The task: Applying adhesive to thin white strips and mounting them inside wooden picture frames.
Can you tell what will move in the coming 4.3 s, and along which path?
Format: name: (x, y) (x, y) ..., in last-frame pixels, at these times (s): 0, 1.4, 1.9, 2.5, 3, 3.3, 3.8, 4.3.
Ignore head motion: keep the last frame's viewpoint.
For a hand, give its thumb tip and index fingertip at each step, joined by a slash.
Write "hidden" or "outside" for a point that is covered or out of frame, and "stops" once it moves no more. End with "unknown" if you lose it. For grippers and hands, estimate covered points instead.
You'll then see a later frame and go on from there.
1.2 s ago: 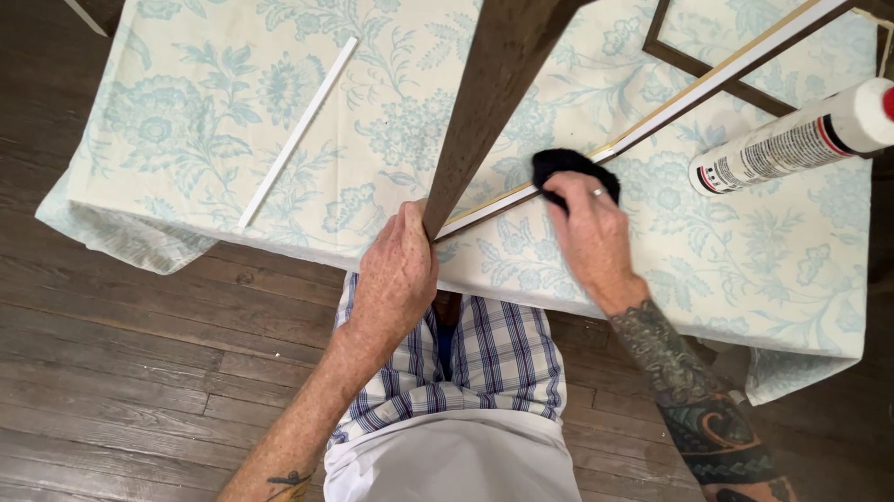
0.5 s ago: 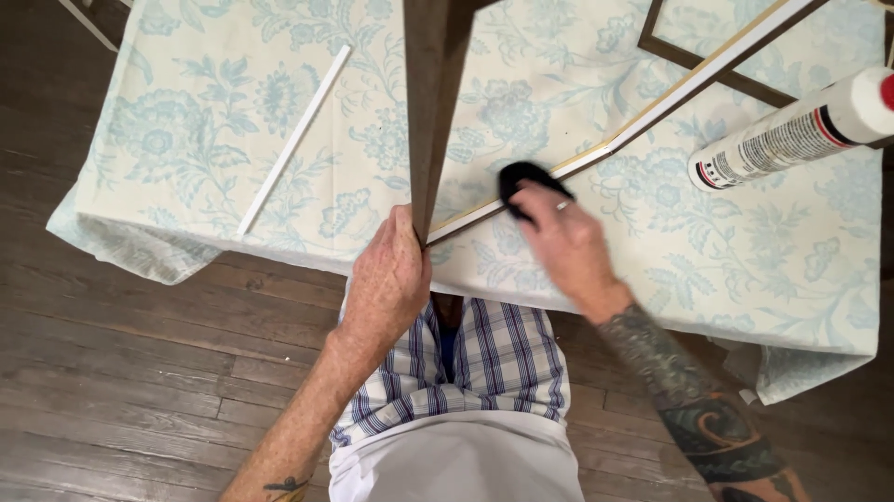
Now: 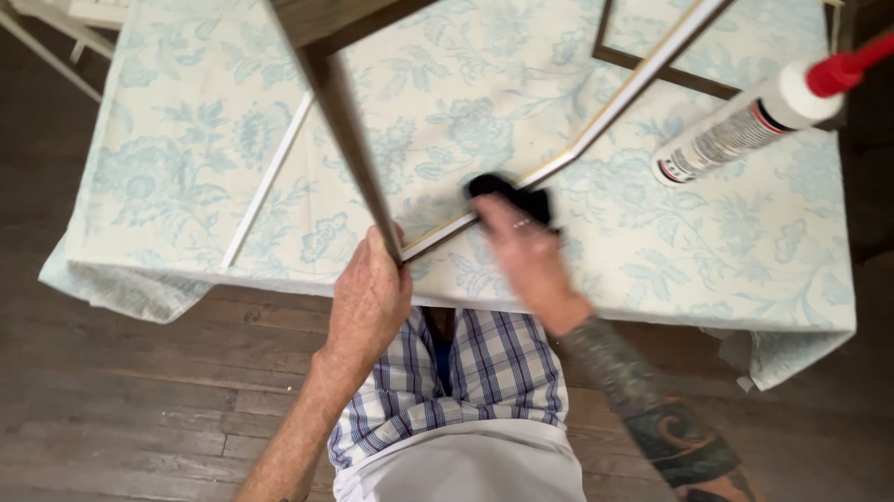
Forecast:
dark wooden picture frame with white lining: (489, 112) (486, 204) (496, 271) (471, 157) (445, 147) stops
black cloth: (510, 199) (754, 235) stops
thin white strip: (268, 179) (268, 179) (268, 179) (268, 179) (268, 179) (253, 149) (239, 156) (218, 251)
white glue bottle with red nozzle: (740, 128) (740, 128) (740, 128) (740, 128) (740, 128) (740, 128) (740, 128) (715, 182)
left hand: (402, 267)/(397, 239) (254, 298)/(243, 220) outside (355, 207)/(338, 161) (355, 162)/(338, 125) (288, 167)/(272, 146) (274, 184)/(262, 169) (335, 213)/(319, 188)
right hand: (491, 234)/(478, 200) (373, 112)/(164, 16) (400, 32)/outside (580, 87)/(600, 60) (550, 124)/(581, 87) (615, 117)/(600, 117) (742, 189)/(706, 98) (755, 201)/(714, 139)

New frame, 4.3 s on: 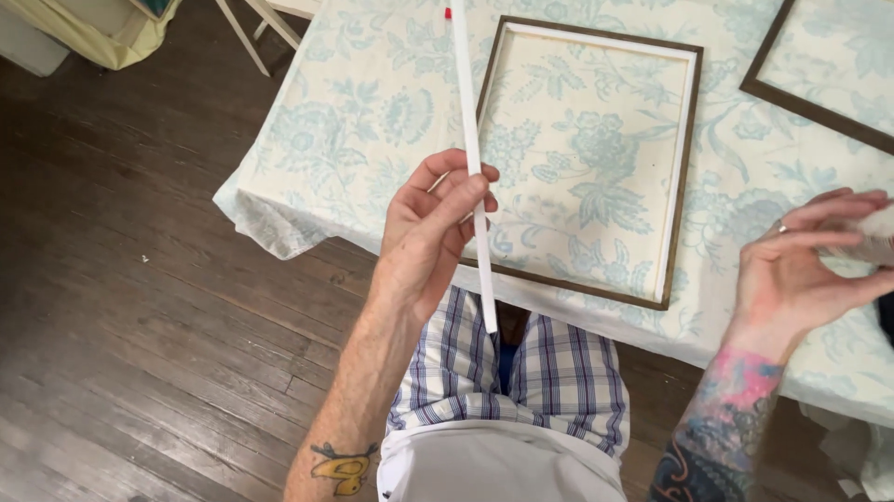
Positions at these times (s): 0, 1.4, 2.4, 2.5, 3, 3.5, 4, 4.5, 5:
thin white strip: (474, 165) (520, 188) (536, 184) (538, 184) (551, 188) (569, 219) (564, 223) (557, 222) (543, 234)
white glue bottle with red nozzle: (869, 234) (880, 268) (857, 267) (854, 266) (870, 282) (873, 288) (807, 297) (848, 340) (874, 369)
left hand: (480, 185)/(469, 163) (509, 228)/(516, 201) (529, 230)/(526, 193) (532, 232)/(529, 195) (531, 233)/(547, 204) (556, 250)/(574, 227) (556, 245)/(575, 222) (549, 245)/(567, 220) (537, 245)/(554, 222)
right hand: outside/(874, 194) outside/(875, 231) outside/(845, 223) outside/(842, 223) outside outside/(879, 228) outside/(861, 232) unknown

